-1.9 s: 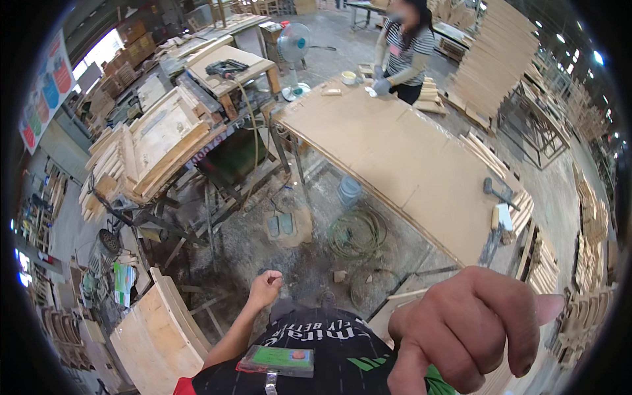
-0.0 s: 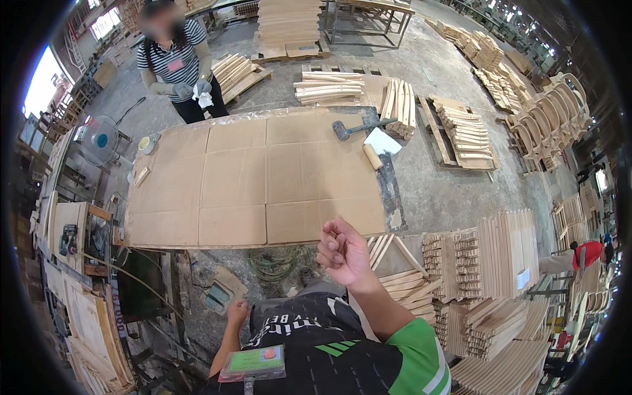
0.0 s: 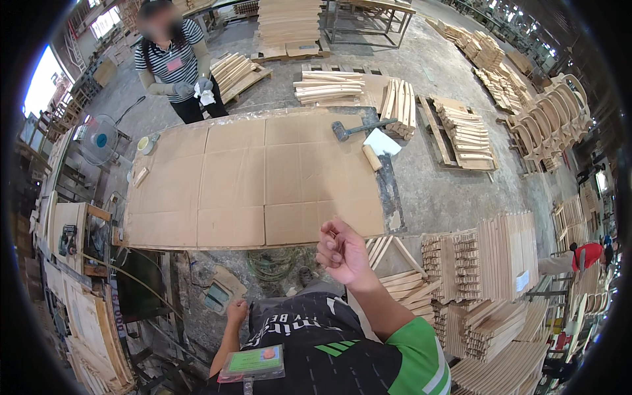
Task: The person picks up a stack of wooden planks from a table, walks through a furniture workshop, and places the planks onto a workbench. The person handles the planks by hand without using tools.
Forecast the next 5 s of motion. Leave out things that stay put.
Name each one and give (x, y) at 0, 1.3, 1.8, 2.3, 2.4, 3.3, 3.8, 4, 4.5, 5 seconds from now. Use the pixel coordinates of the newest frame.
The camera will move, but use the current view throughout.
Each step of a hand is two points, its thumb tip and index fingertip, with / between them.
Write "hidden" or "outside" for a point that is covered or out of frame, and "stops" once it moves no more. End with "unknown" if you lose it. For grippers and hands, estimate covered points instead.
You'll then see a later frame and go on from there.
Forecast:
left hand: (246, 301)/(250, 301) (256, 306)/(262, 310) (255, 300)/(257, 302) (263, 320)/(266, 324) (261, 317)/(264, 322) (254, 308)/(259, 312) stops
right hand: (339, 221)/(328, 230) (314, 216)/(310, 224) (232, 117)/(238, 104) (270, 254)/(270, 257) (283, 262)/(284, 264) (293, 256)/(295, 257) stops

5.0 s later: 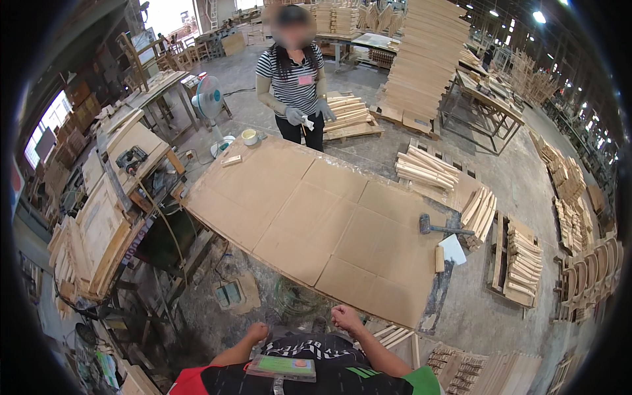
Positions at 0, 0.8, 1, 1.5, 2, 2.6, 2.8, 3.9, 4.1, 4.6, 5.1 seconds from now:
left hand: (269, 327)/(271, 331) (269, 327)/(268, 332) (270, 326)/(270, 334) (267, 325)/(270, 328) (269, 324)/(274, 326) (244, 342)/(246, 344) (231, 349)/(235, 351) (218, 388)/(221, 388) (210, 385)/(217, 387) (189, 366)/(194, 365) (201, 376)/(206, 378)
right hand: (331, 310)/(330, 312) (331, 313)/(330, 314) (331, 314)/(330, 315) (331, 317)/(329, 319) (324, 318)/(324, 318) (301, 314)/(302, 315) (279, 323)/(280, 324) (213, 340)/(217, 341) (199, 333)/(203, 334) (182, 316)/(186, 317) (173, 329)/(177, 330)

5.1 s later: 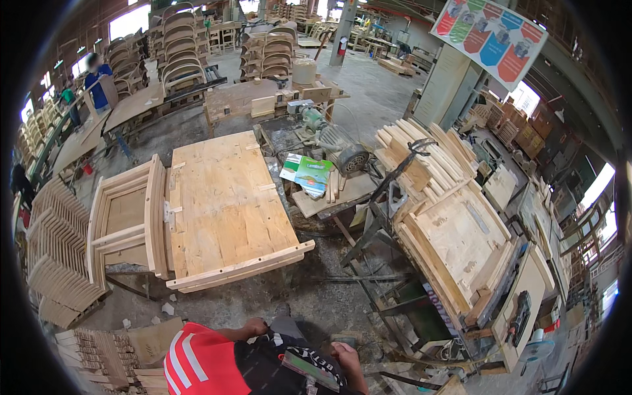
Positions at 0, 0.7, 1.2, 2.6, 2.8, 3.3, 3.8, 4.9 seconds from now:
left hand: (270, 332)/(266, 330) (286, 250)/(288, 248) (267, 247)/(268, 249) (267, 248)/(269, 248) (267, 247)/(269, 248) (265, 247)/(264, 246) (246, 329)/(244, 326) outside
right hand: (335, 343)/(332, 344) (307, 272)/(303, 273) (304, 252)/(300, 253) (225, 152)/(201, 138) (214, 153)/(212, 148) (251, 211)/(236, 193) (269, 265)/(276, 270) (167, 341)/(169, 339)

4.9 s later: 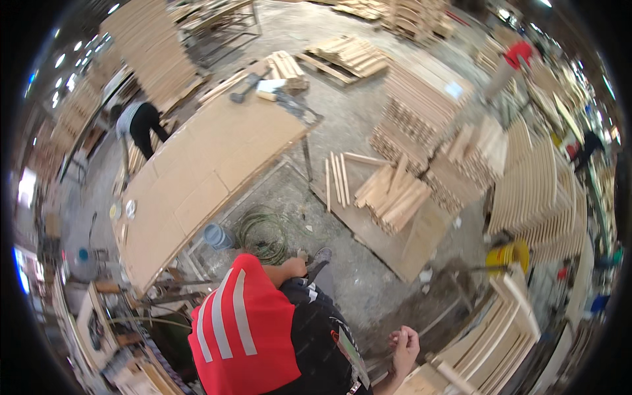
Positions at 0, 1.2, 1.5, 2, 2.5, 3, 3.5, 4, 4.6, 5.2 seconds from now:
left hand: (307, 269)/(302, 269) (295, 224)/(292, 227) (305, 210)/(304, 215) (299, 207)/(297, 211) (304, 209)/(301, 213) (340, 204)/(337, 210) (360, 216)/(357, 222) (357, 211)/(355, 207) (392, 213)/(384, 215) (378, 213)/(369, 217)
right hand: (404, 330)/(403, 328) (367, 217)/(368, 217) (372, 216)/(373, 216) (370, 214)/(371, 215) (373, 219)/(374, 220) (404, 239)/(402, 240) (435, 229)/(431, 233) (411, 282)/(406, 285) (404, 280)/(401, 280) (412, 241)/(405, 246)

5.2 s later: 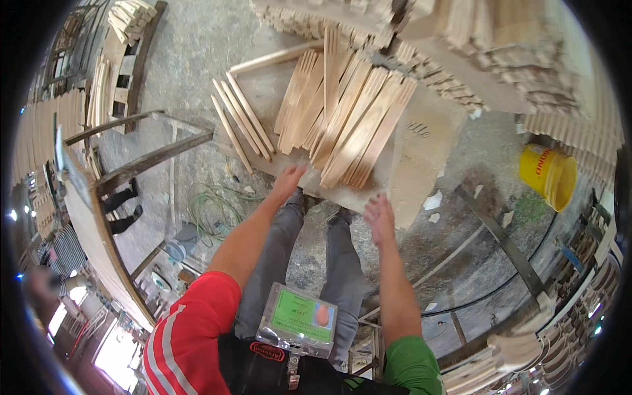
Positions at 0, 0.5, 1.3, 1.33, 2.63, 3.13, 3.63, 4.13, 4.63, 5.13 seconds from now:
bundle of curved wooden planks: (361, 123) (366, 129) (372, 146) (371, 153) (562, 352) hidden hidden hidden hidden (584, 323)
left hand: (304, 166)/(298, 166) (336, 164)/(328, 168) (354, 159)/(350, 151) (353, 165)/(350, 156) unknown
right hand: (381, 196)/(374, 195) (386, 143)/(384, 140) (392, 160)/(382, 155) (389, 167)/(379, 162) (531, 391)/(546, 347) unknown

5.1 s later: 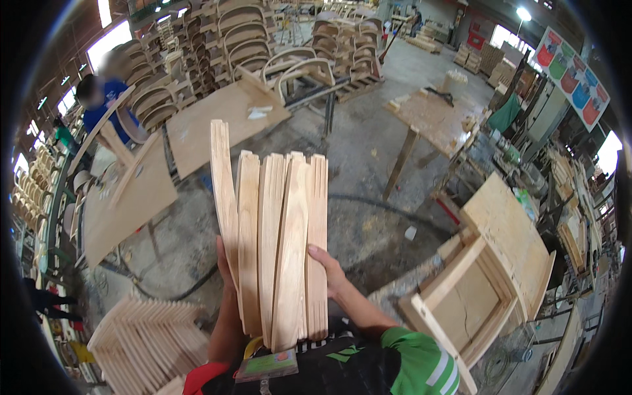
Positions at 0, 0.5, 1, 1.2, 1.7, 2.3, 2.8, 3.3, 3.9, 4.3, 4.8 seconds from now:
bundle of curved wooden planks: (276, 245) (306, 124) (335, 75) (356, 70) (393, 59) (411, 49) (421, 43) (424, 39) (427, 36) (414, 30) (396, 22)
left hand: (221, 237)/(248, 222) (268, 113)/(290, 110) (317, 67)/(330, 70) (342, 62)/(353, 66) (381, 52)/(390, 56) unknown
right hand: (314, 246)/(296, 245) (340, 119)/(321, 126) (361, 72)/(354, 77) (377, 68)/(373, 71) (408, 56)/(406, 63) (424, 47)/(423, 50) (433, 44)/(430, 45) unknown

